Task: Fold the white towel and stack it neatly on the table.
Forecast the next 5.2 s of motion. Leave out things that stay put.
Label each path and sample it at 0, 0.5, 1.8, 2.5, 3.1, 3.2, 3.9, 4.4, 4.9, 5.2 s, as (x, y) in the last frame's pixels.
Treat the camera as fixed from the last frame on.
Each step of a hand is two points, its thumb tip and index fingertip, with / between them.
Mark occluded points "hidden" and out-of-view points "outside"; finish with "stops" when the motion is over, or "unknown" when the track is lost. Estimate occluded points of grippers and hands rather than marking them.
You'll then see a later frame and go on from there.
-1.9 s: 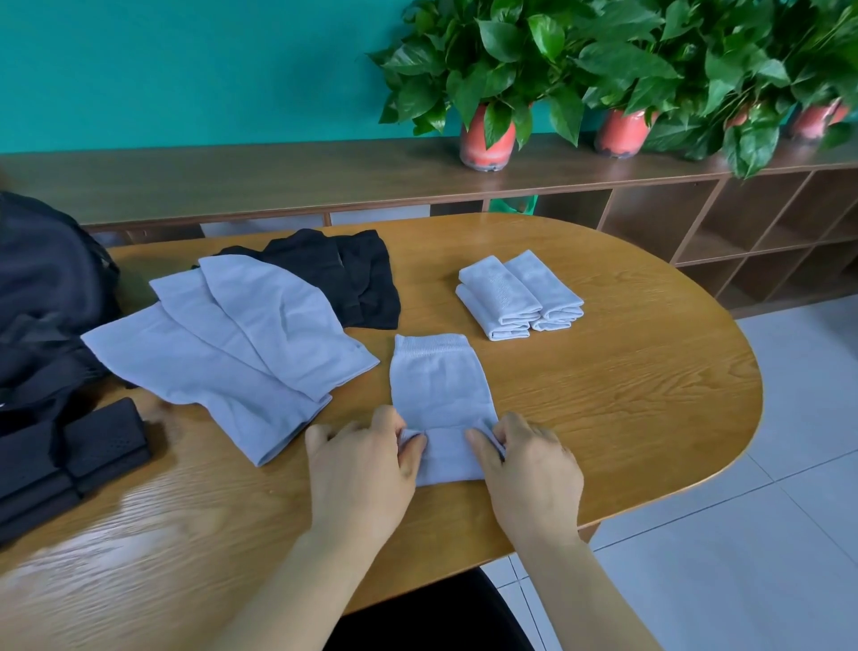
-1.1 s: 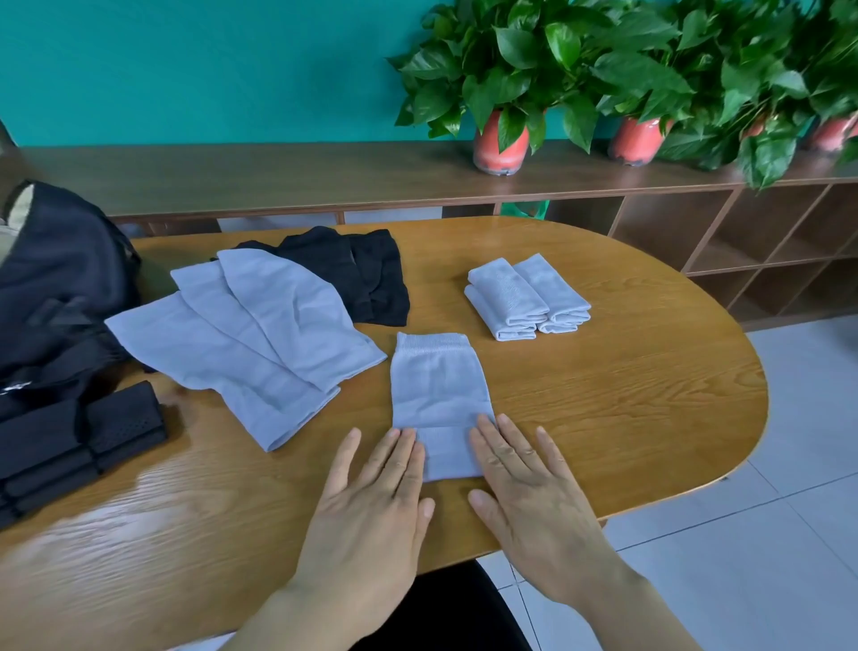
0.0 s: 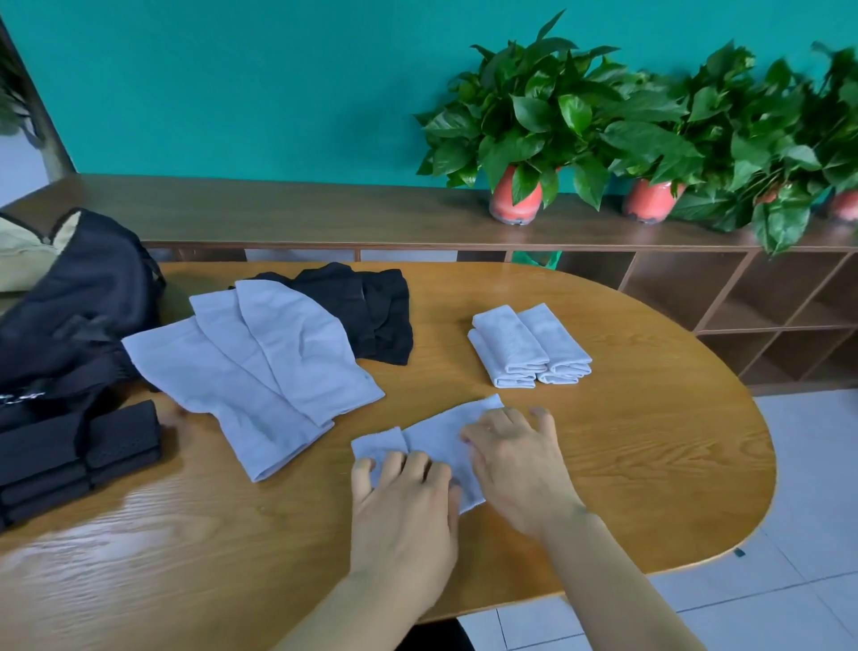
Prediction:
white folding cloth: (440, 440) (461, 459) (455, 464) (453, 433) (451, 433) (452, 433) (449, 430) (446, 450) (448, 450) (457, 429)
left hand: (444, 486)/(441, 507) (424, 464)/(436, 470) (437, 552)/(442, 497) (434, 421)/(398, 454) (427, 429)/(401, 438) (419, 428)/(399, 441) (424, 469)/(427, 447) (442, 474)/(422, 487) (432, 462)/(412, 482) (435, 412)/(397, 423)
right hand: (486, 456)/(474, 451) (503, 477)/(498, 478) (477, 552)/(475, 487) (483, 436)/(508, 467) (498, 441)/(507, 436) (509, 449)/(516, 427) (458, 484)/(483, 440) (488, 516)/(465, 478) (496, 490)/(465, 467) (491, 428)/(514, 442)

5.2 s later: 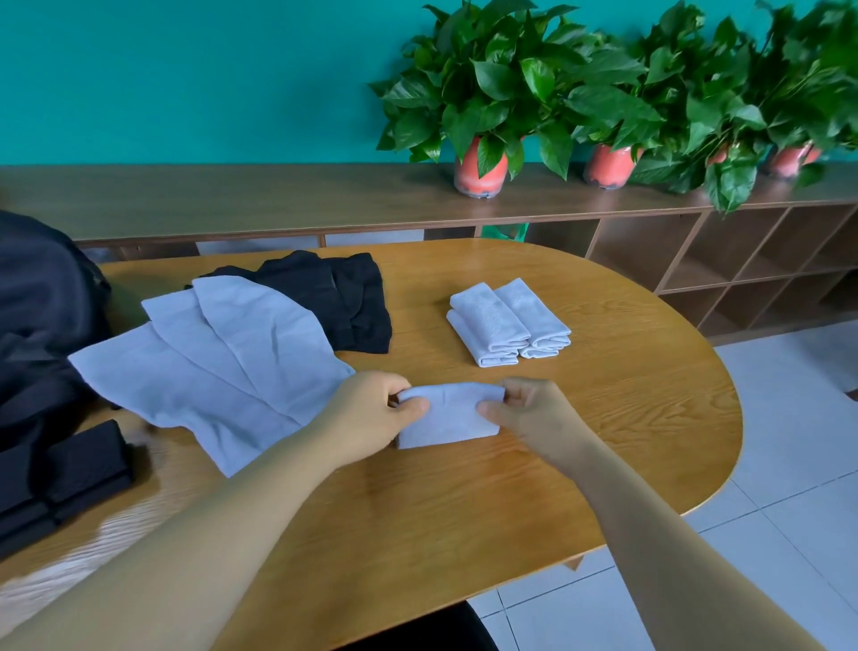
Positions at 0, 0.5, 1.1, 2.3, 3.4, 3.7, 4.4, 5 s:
white folding cloth: (449, 415) (444, 415) (440, 417) (447, 333) (460, 327) stops
white folding cloth: (272, 346) (272, 346) (272, 346) (272, 346) (272, 346) (272, 346) (288, 319) (385, 394)
left hand: (425, 399)/(387, 415) (414, 389)/(400, 386) (432, 429)/(437, 394) (435, 323)/(437, 307) (358, 324)/(362, 283) (230, 324)/(220, 287) (238, 262)/(248, 237) (334, 335)/(341, 313)
right hand: (481, 410)/(507, 421) (470, 394)/(483, 381) (472, 445)/(459, 408) (469, 383)/(453, 358) (440, 394)/(422, 367) (323, 331)/(317, 318) (310, 246)/(304, 276) (428, 322)/(420, 307)

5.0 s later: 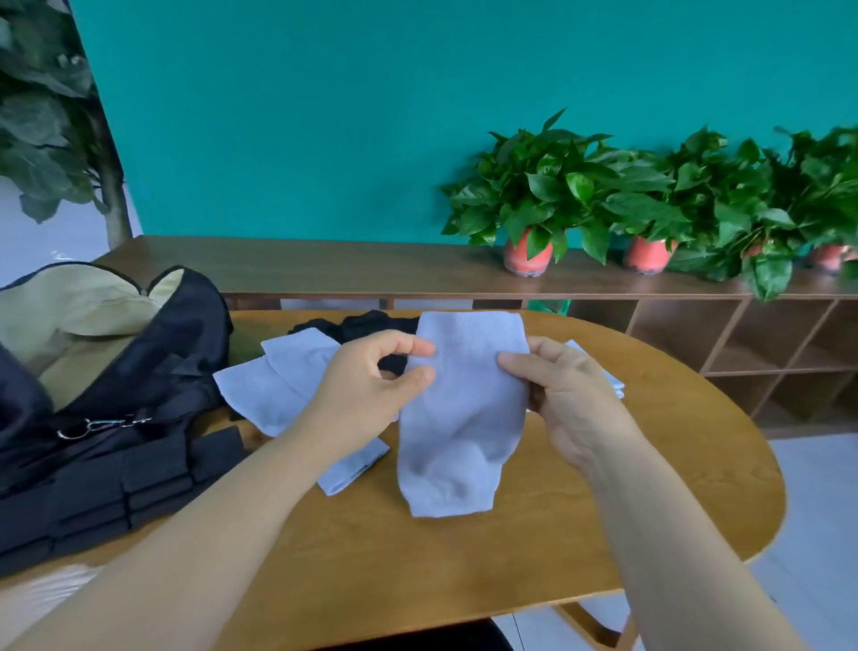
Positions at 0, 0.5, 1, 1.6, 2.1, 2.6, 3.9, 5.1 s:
white folding cloth: (461, 412) (478, 508) (468, 501) (466, 494) (466, 489) (471, 490) (470, 464) (476, 464)
left hand: (429, 364)/(436, 348) (441, 435)/(447, 417) (457, 451)/(446, 442) (433, 462)/(412, 454) (452, 523)/(427, 502) (438, 530)/(432, 500) (444, 468)/(431, 496) (473, 519)/(463, 468)
right hand: (496, 360)/(490, 350) (506, 426)/(522, 432) (473, 454)/(474, 440) (477, 454)/(482, 419) (481, 510)/(487, 476) (518, 509)/(512, 468) (504, 483)/(514, 509) (497, 538)/(505, 502)

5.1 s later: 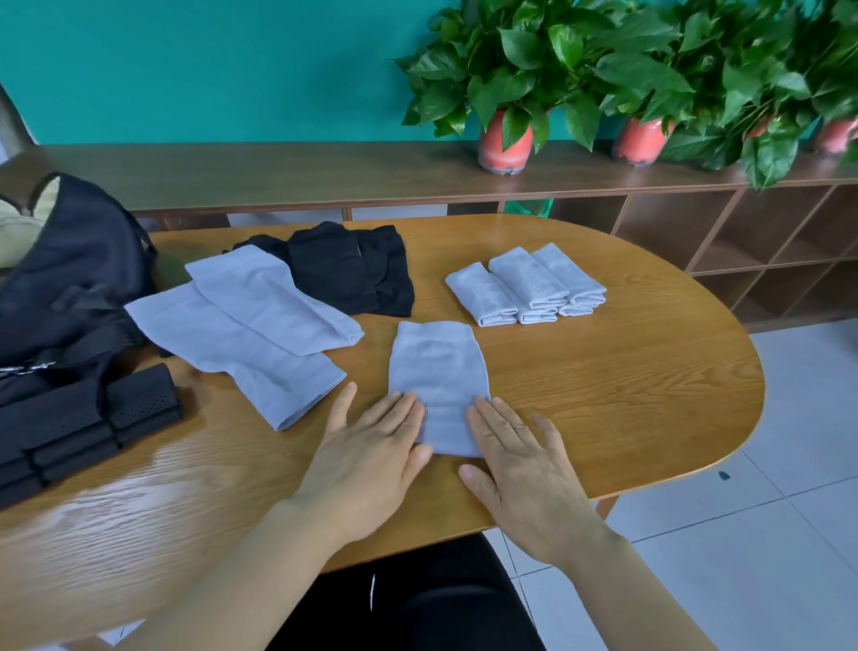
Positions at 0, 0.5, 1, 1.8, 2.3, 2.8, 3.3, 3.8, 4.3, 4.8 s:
white folding cloth: (440, 385) (454, 399) (445, 375) (456, 390) (459, 400) (454, 407) (453, 379) stops
left hand: (432, 446)/(427, 389) (406, 398)/(406, 397) (464, 391)/(455, 385) (453, 451)/(460, 420) (427, 405)/(421, 389) (434, 486)/(444, 461) (435, 390)/(397, 422) (432, 379)/(399, 405) (441, 424)/(434, 394) (417, 417)/(431, 409)
right hand: (463, 458)/(475, 420) (447, 443)/(446, 429) (489, 385)/(486, 390) (509, 389)/(498, 384) (505, 450)/(504, 447) (502, 480)/(487, 434) (486, 399)/(499, 417) (483, 383)/(496, 396) (470, 414)/(468, 371) (473, 431)/(485, 400)

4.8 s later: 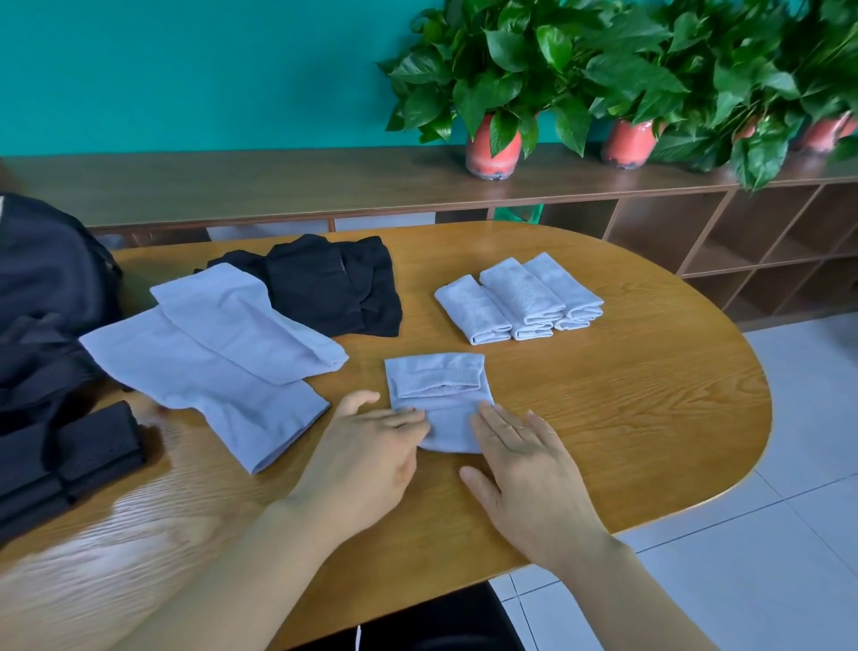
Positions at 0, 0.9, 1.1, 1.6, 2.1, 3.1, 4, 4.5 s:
white folding cloth: (440, 401) (448, 386) (445, 390) (443, 381) (449, 394) (475, 360) (480, 298) (484, 296)
left hand: (407, 450)/(422, 440) (406, 371)/(384, 394) (406, 371)/(396, 380) (439, 396)/(450, 363) (411, 380)/(417, 366) (446, 313)/(431, 301) (463, 258)/(474, 265) (487, 250)/(484, 263)
right hand: (468, 465)/(480, 427) (479, 371)/(516, 382) (476, 368)/(489, 379) (452, 401)/(446, 359) (476, 398)/(476, 370) (520, 360)/(515, 359) (510, 309)/(513, 319) (509, 304)/(507, 315)

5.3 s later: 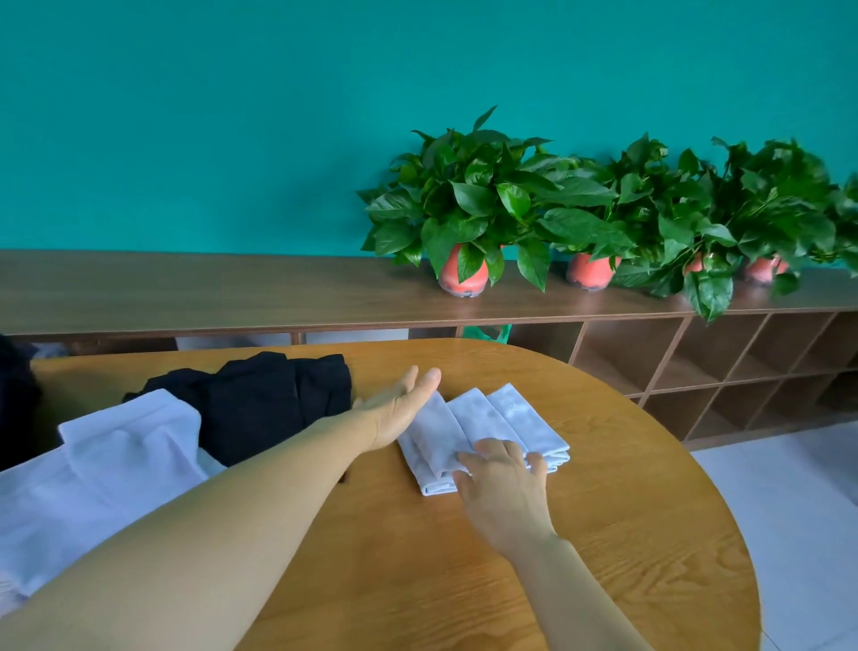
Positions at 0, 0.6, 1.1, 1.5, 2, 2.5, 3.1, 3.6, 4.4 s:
white folding cloth: (141, 456) (141, 456) (141, 456) (157, 471) (303, 557) outside outside (371, 639) (363, 641)
left hand: (435, 363)/(419, 365) (241, 368)/(257, 367) (76, 459)/(101, 488) (119, 456)/(112, 504) (223, 492)/(239, 499) (317, 615)/(313, 569) (344, 636)/(346, 529) (330, 600)/(329, 509) outside
right hand: (461, 460)/(452, 451) (363, 472)/(362, 461) (182, 479)/(209, 488) (209, 448)/(210, 464) (359, 495)/(384, 559) (430, 640)/outside (365, 608)/(384, 524) (370, 579)/(390, 508) outside/(375, 583)

